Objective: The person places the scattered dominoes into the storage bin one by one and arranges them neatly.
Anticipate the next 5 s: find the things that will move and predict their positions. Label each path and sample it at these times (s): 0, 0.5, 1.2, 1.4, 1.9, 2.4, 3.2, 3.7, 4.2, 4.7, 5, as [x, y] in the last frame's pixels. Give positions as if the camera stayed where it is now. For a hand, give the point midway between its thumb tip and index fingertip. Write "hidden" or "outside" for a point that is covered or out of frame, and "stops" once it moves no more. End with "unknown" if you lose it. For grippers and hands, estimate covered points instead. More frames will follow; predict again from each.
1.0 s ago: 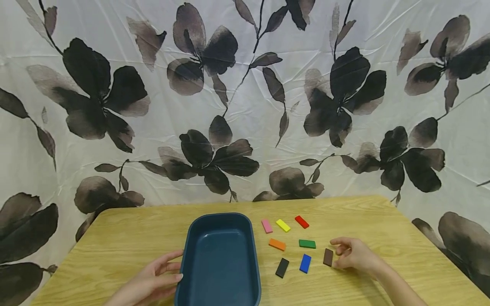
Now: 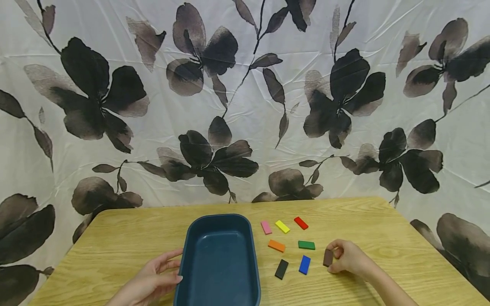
brown domino: [328, 258] [330, 253] [330, 243] [329, 240] [320, 229] [310, 220] [287, 209] [268, 205] [250, 206] [232, 209] [224, 212]
right hand: [319, 258] [321, 254] [321, 244] [320, 241] [311, 230] [301, 221] [279, 210] [262, 207] [243, 209] [226, 212] [219, 213]

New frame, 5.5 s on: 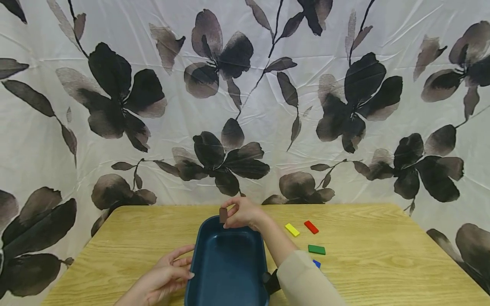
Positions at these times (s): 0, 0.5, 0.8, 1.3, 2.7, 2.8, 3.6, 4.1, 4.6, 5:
brown domino: [224, 215] [215, 227] [212, 235] [211, 242] [212, 247] stops
right hand: [217, 217] [209, 228] [206, 235] [205, 242] [210, 224] [214, 219] [248, 205] [277, 211] [299, 217] [304, 220]

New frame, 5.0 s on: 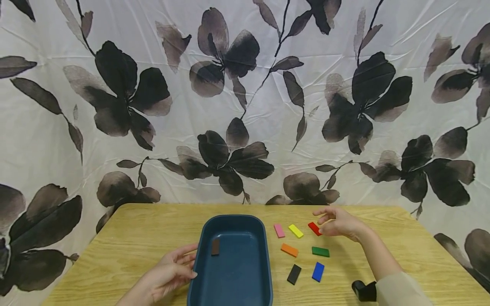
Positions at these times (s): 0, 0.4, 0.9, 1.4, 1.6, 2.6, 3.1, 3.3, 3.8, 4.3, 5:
red domino: [315, 229] [315, 229] [315, 228] [315, 227] [314, 224] [291, 208] [279, 208] [274, 208] [257, 210] [240, 213] [228, 217]
right hand: [308, 222] [310, 224] [306, 228] [305, 229] [304, 225] [282, 208] [270, 209] [265, 209] [248, 211] [231, 213] [220, 218]

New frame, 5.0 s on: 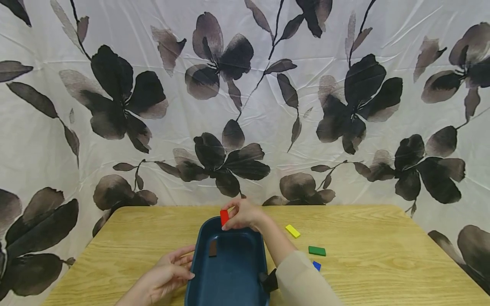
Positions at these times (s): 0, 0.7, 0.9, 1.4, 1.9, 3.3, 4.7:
red domino: [224, 218] [218, 234] [219, 237] [222, 242] stops
right hand: [216, 219] [210, 235] [211, 238] [214, 243] [216, 245] [227, 215] [292, 222]

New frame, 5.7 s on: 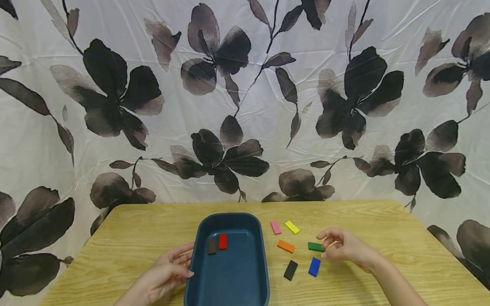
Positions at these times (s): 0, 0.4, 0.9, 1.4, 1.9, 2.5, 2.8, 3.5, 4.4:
blue domino: [315, 267] [315, 267] [315, 267] [315, 267] [315, 266] [317, 261] [315, 255] [304, 238] [282, 218]
right hand: [312, 245] [311, 253] [312, 263] [308, 267] [308, 268] [309, 260] [307, 256] [297, 240] [276, 220]

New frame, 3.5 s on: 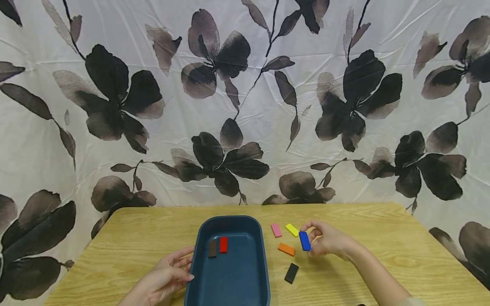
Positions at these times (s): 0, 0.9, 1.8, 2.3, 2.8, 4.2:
blue domino: [305, 241] [282, 221] [259, 214] [247, 217] [240, 215] [230, 230]
right hand: [297, 242] [276, 223] [253, 216] [242, 218] [234, 216] [224, 229]

